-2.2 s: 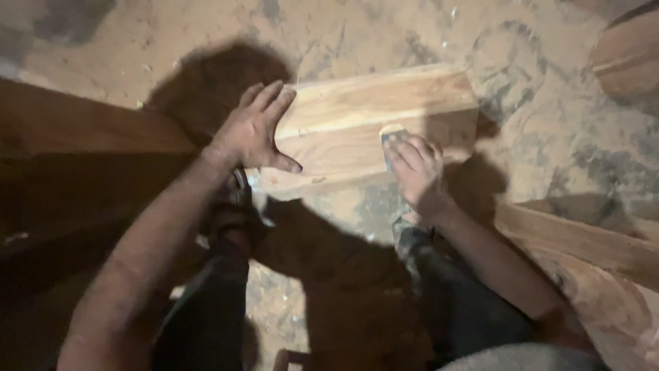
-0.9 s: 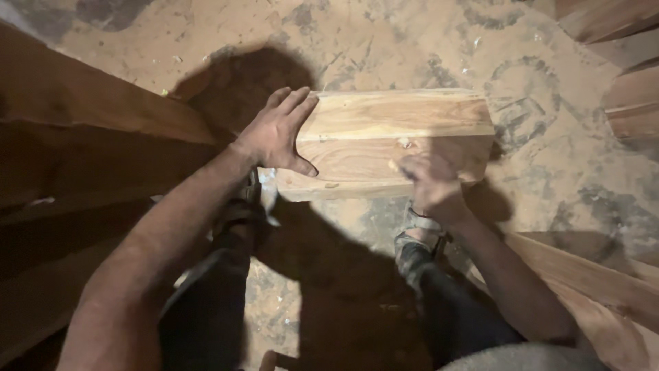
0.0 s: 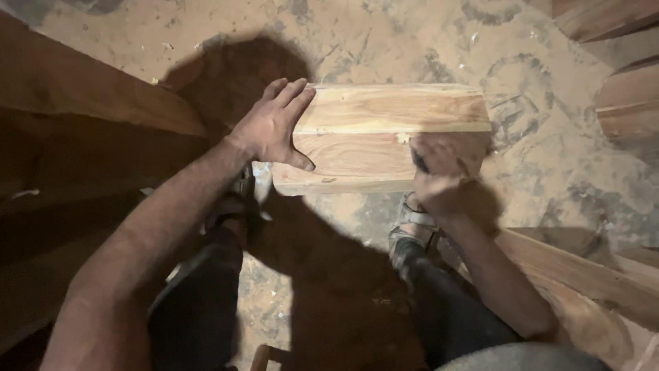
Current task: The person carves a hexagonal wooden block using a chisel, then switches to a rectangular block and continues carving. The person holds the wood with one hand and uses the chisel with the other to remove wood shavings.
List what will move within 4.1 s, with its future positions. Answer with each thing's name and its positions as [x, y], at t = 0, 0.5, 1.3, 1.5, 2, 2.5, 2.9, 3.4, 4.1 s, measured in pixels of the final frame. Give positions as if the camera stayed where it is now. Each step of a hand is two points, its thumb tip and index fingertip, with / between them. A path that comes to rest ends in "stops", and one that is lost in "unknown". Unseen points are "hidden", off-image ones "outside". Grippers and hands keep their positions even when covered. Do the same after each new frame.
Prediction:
hexagonal wooden block: [381, 138] [383, 138] [381, 134] [381, 118] [381, 117] [391, 119] [395, 121] [383, 118] [393, 139]
small flat metal scraper blade: [418, 159] [424, 161] [503, 163] [478, 173] [459, 182] [479, 177] [481, 169] [446, 182] [476, 200]
left hand: [305, 168]/[308, 87] [304, 169]/[307, 88] [303, 151]/[280, 79] [292, 123]/[263, 78] [287, 170]/[264, 130] [292, 157]/[264, 91] [294, 154]/[251, 88] [288, 183]/[282, 149] [287, 184]/[286, 144]
right hand: [422, 159]/[416, 143] [421, 155]/[417, 140] [485, 167]/[484, 161] [484, 174]/[479, 172] [457, 185]/[455, 177] [477, 178]/[477, 171] [477, 170]/[475, 162] [446, 184]/[444, 177] [479, 204]/[475, 189]

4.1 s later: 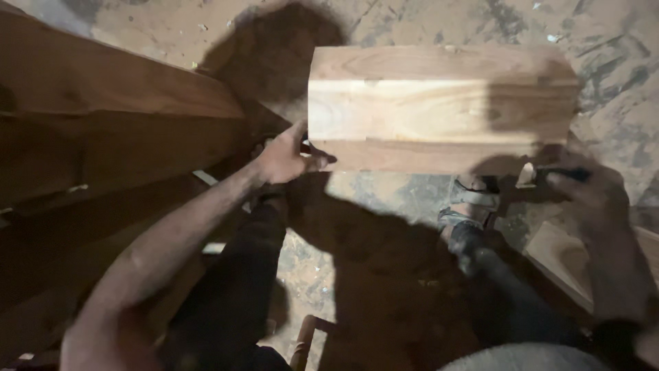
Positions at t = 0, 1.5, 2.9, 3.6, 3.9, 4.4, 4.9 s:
hexagonal wooden block: [441, 109] [431, 109] [439, 110] [418, 105] stops
small flat metal scraper blade: [551, 175] [432, 141] [506, 171] [332, 136] [337, 134] [339, 135] [544, 124]
left hand: [325, 162]/[323, 119] [330, 160]/[320, 87] [333, 164]/[324, 132] [322, 197]/[322, 194] [326, 198]/[321, 196] [305, 201]/[320, 191] [286, 197]/[286, 189]
right hand: [555, 180]/[551, 162] [443, 142]/[431, 134] [498, 175]/[498, 166] [353, 151]/[333, 134] [362, 150]/[340, 133] [364, 149]/[347, 140] [538, 126]/[549, 116]

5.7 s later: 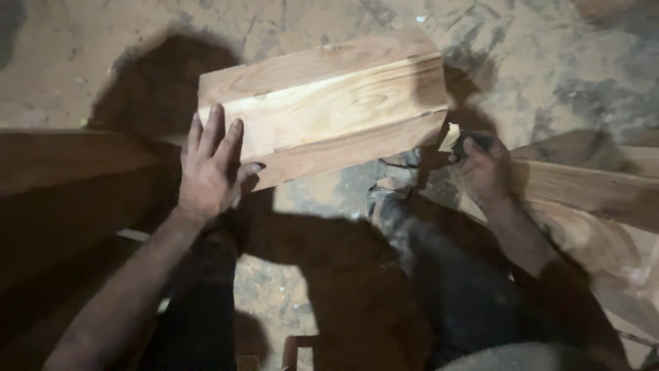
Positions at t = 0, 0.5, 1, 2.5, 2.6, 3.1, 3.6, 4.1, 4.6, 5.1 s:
hexagonal wooden block: [324, 108] [323, 70] [318, 56] [339, 128] [336, 116] [345, 111] [336, 118] [334, 109] [334, 60] [341, 62]
small flat metal scraper blade: [463, 141] [459, 130] [455, 110] [452, 146] [449, 125] [476, 110] [482, 114] [471, 117] [462, 118] [430, 129]
left hand: [261, 165]/[236, 120] [232, 73]/[213, 41] [239, 115]/[195, 73] [264, 211]/[256, 182] [261, 191]/[251, 167] [268, 189]/[246, 153] [264, 196]/[219, 124] [261, 177]/[241, 96] [236, 88]/[220, 29] [245, 91]/[223, 37]
right hand: [470, 141]/[470, 133] [461, 133]/[462, 125] [461, 112]/[459, 97] [459, 154]/[457, 139] [453, 129]/[448, 97] [479, 116]/[470, 106] [488, 114]/[491, 106] [478, 116]/[481, 110] [463, 125]/[467, 114] [429, 127]/[431, 124]

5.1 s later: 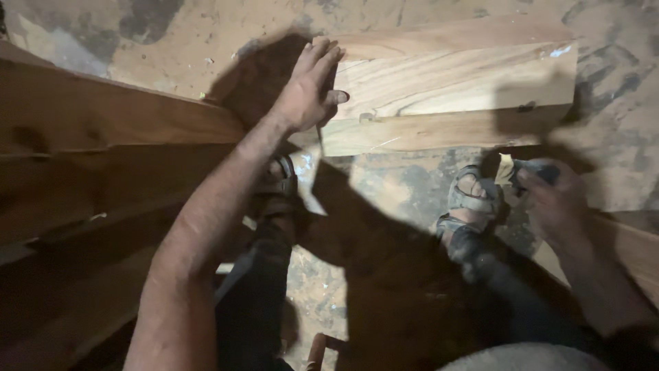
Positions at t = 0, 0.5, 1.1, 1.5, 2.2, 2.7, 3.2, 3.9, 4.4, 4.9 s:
hexagonal wooden block: [445, 89] [442, 89] [427, 94] [432, 143] [422, 136] [425, 136] [428, 136] [450, 127] stops
small flat metal scraper blade: [521, 172] [554, 166] [538, 157] [557, 194] [535, 123] [534, 135] [552, 113] [510, 141] [387, 170] [384, 172]
left hand: [345, 99]/[340, 48] [342, 144]/[322, 99] [334, 133]/[333, 124] [342, 188]/[329, 175] [344, 174]/[330, 171] [349, 173]/[338, 164] [349, 171]/[336, 162] [352, 170]/[346, 146] [352, 172]/[356, 152] [349, 171]/[351, 145]
right hand: [521, 170]/[524, 168] [563, 165]/[563, 160] [547, 160]/[543, 150] [568, 189]/[560, 177] [506, 163]/[532, 125] [544, 140]/[530, 119] [537, 127]/[541, 112] [500, 147]/[500, 133] [395, 181]/[389, 178] [391, 179]/[380, 172]

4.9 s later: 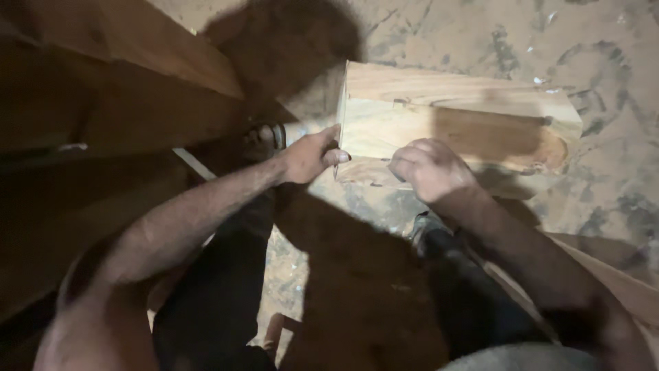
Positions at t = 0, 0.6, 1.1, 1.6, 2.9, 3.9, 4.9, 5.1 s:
hexagonal wooden block: [455, 129] [420, 136] [421, 119] [451, 89] [423, 110] stops
small flat metal scraper blade: [394, 165] [556, 192] [563, 167] [581, 126] [523, 165] [507, 171] [468, 202] [463, 202]
left hand: [347, 156]/[352, 130] [321, 165]/[320, 149] [315, 126]/[309, 149] [331, 76]/[326, 109] [412, 89]/[395, 35] [411, 85]/[394, 34] stops
right hand: [402, 173]/[389, 164] [526, 189]/[541, 187] [569, 174]/[561, 161] [583, 133]/[578, 125] [530, 164]/[536, 161] [490, 194]/[505, 175] [472, 202]/[483, 190] [425, 207]/[478, 190]

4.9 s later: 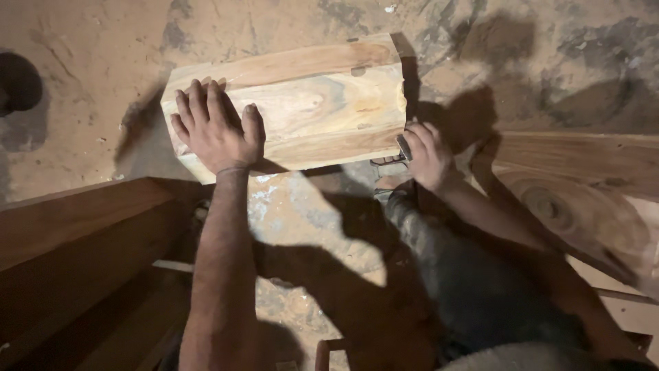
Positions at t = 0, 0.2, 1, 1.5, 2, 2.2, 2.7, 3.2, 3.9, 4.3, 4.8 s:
small flat metal scraper blade: [404, 147] [403, 150] [412, 147] [411, 138] [414, 141] [440, 143] [414, 137] [436, 118] [403, 178] [447, 139] [411, 145]
right hand: [410, 144]/[408, 129] [376, 175]/[406, 131] [404, 145]/[411, 118] [399, 147]/[409, 119] [404, 148]/[404, 130] [434, 144]/[433, 137] [411, 122]/[405, 126] [432, 112]/[432, 106] [407, 175]/[408, 172] [448, 140]/[450, 134] [411, 169]/[403, 157]

